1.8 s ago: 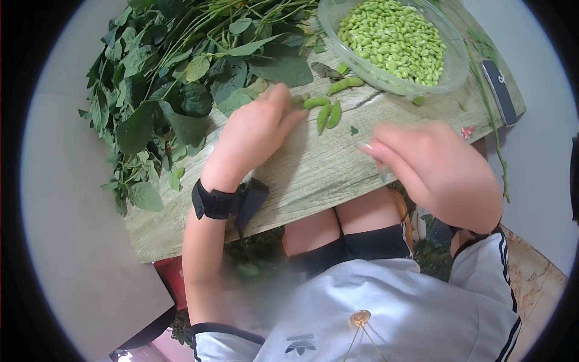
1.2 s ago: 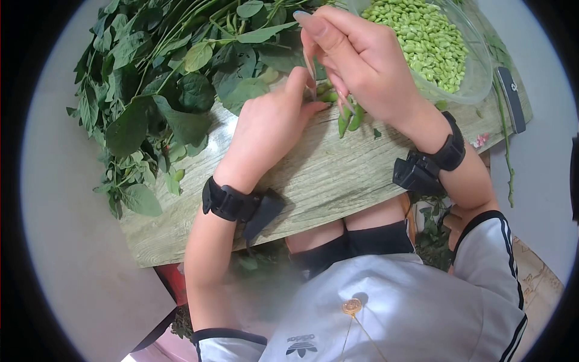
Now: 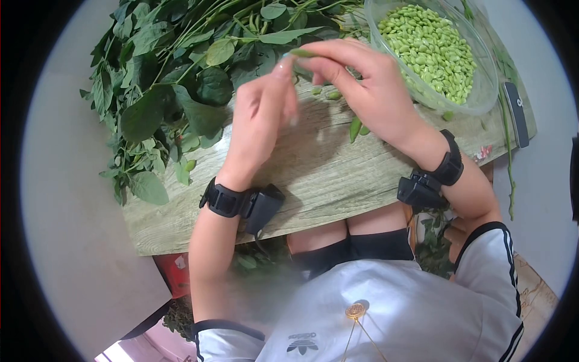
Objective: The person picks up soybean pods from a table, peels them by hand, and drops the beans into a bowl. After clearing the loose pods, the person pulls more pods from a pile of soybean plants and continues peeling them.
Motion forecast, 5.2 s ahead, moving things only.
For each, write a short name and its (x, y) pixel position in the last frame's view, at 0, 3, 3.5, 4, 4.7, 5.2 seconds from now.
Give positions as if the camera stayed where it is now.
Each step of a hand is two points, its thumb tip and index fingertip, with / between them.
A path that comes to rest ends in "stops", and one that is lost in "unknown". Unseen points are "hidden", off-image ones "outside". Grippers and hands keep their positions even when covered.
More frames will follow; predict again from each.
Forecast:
curved green soybean pod: (303, 53) hidden hidden hidden (304, 89) (279, 92)

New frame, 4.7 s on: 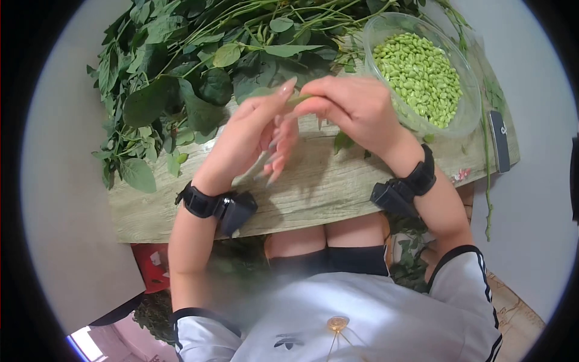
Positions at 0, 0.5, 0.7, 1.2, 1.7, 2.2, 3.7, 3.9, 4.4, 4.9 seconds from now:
curved green soybean pod: (299, 99) (285, 99) (284, 100) (284, 101) (285, 105) (283, 105) (281, 106) (280, 106) (281, 103) (282, 99)
left hand: (281, 84)/(278, 135) (264, 93)/(280, 116) (267, 98)/(284, 117) (272, 99)/(287, 116) (275, 100)/(284, 124) (271, 103)/(288, 119) (270, 105)/(290, 117) (270, 107)/(291, 118) (272, 110)/(293, 116) (267, 103)/(293, 115)
right hand: (299, 115)/(304, 100) (289, 115)/(297, 105) (293, 114)/(302, 106) (295, 111)/(306, 108) (294, 117)/(306, 111) (295, 116)/(304, 110) (296, 113)/(305, 111) (297, 114)/(305, 112) (289, 102)/(290, 119) (296, 99)/(281, 104)

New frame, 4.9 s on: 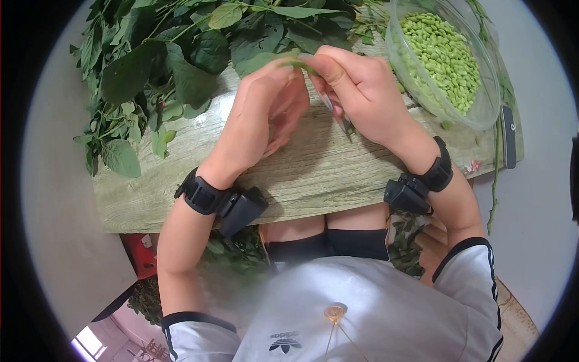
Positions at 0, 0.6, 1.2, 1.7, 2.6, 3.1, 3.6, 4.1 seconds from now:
curved green soybean pod: (297, 64) (291, 67) (297, 67) (306, 65) (440, 10) hidden hidden hidden
left hand: (278, 68)/(307, 85) (281, 65)/(305, 89) (280, 66)/(301, 82) (289, 58)/(296, 86) (331, 120)/(311, 134) (330, 116)/(314, 132) (326, 107)/(306, 130) (322, 94)/(304, 120)
right hand: (316, 66)/(295, 71) (308, 73)/(308, 76) (311, 59)/(290, 79) (316, 55)/(309, 74) (453, 12)/(436, 25) (488, 59)/(485, 76) (488, 66)/(485, 68) (519, 153)/(510, 150)

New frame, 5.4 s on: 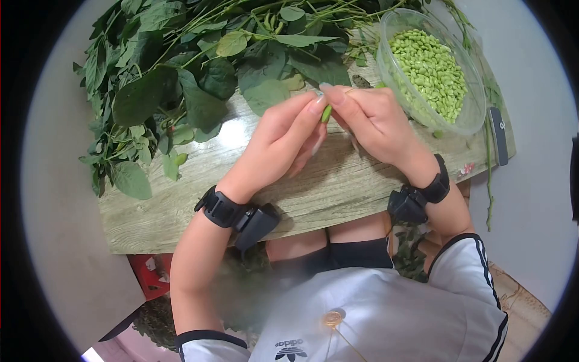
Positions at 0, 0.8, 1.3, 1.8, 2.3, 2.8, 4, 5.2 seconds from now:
curved green soybean pod: (327, 112) (323, 99) hidden hidden hidden hidden hidden hidden
green soybean pod: (357, 134) (357, 134) (357, 134) (357, 134) hidden hidden (376, 86) (290, 96)
left hand: (317, 98)/(322, 130) (316, 93)/(325, 122) (406, 35)/(391, 71) (467, 59)/(439, 65) (454, 55)/(429, 59) (502, 141)/(488, 136) (384, 120)/(363, 128) (266, 57)/(276, 89)
right hand: (329, 97)/(316, 106) (360, 176)/(377, 184) (443, 219)/(447, 223) (446, 222)/(447, 225) (446, 226)/(445, 229) (445, 226)/(444, 229) (442, 170)/(434, 179) (315, 132)/(344, 120)

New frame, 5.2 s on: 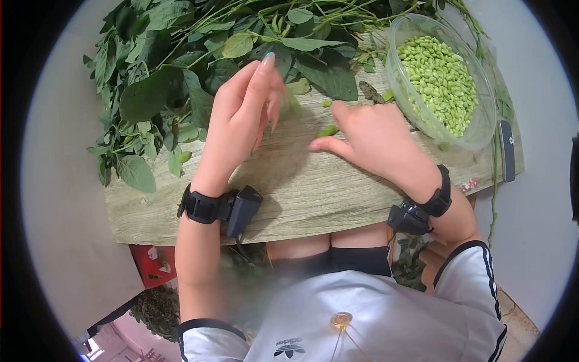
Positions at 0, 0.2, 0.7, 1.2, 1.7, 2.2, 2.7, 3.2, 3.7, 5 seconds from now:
green soybean pod: (328, 131) (325, 118) (315, 84) (318, 114) (325, 103) (321, 99) (303, 122) (308, 89) (311, 96) (311, 95)
left hand: (268, 63)/(278, 95) (273, 65)/(286, 97) (311, 101)/(319, 90) (314, 109)/(327, 127) (324, 118)/(320, 121) (312, 112)/(316, 107) (253, 60)/(284, 61) (288, 71)/(303, 96) (300, 83)/(314, 116) (298, 87)/(316, 128)
right hand: (316, 138)/(348, 127) (314, 139)/(339, 130) (323, 97)/(315, 127) (325, 96)/(328, 122) (333, 87)/(356, 134) (333, 83)/(340, 122) (307, 134)/(316, 152) (319, 112)/(323, 118) (319, 112)/(325, 114) (322, 104)/(319, 108)

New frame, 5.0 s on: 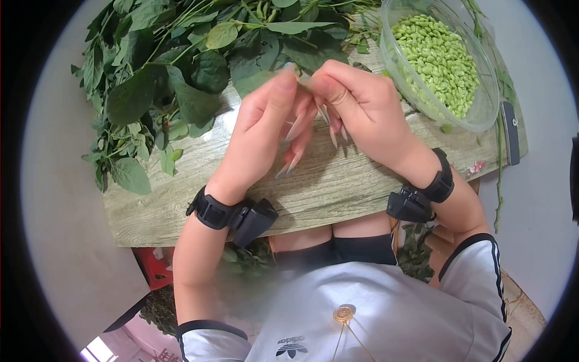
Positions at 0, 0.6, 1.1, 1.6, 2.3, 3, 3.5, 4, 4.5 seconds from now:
green soybean pod: (303, 81) (307, 84) (314, 84) (300, 93) (299, 96) (456, 218) hidden hidden hidden
long green soybean pod: (391, 97) (391, 97) (391, 97) (391, 97) (391, 97) (391, 97) (393, 98) (313, 32) (284, 75)
left hand: (283, 70)/(307, 114) (301, 86)/(310, 103) (313, 95)/(315, 107) (302, 100)/(305, 117) (276, 93)/(307, 108) outside (380, 107)/(365, 84) (293, 57)/(309, 85) (265, 65)/(272, 104)
right hand: (311, 87)/(308, 92) (319, 66)/(316, 101) (319, 64)/(325, 99) (307, 91)/(315, 97) (310, 87)/(315, 95) (468, 217)/(462, 225) (448, 223)/(454, 228) (373, 74)/(358, 55) (296, 87)/(297, 70)

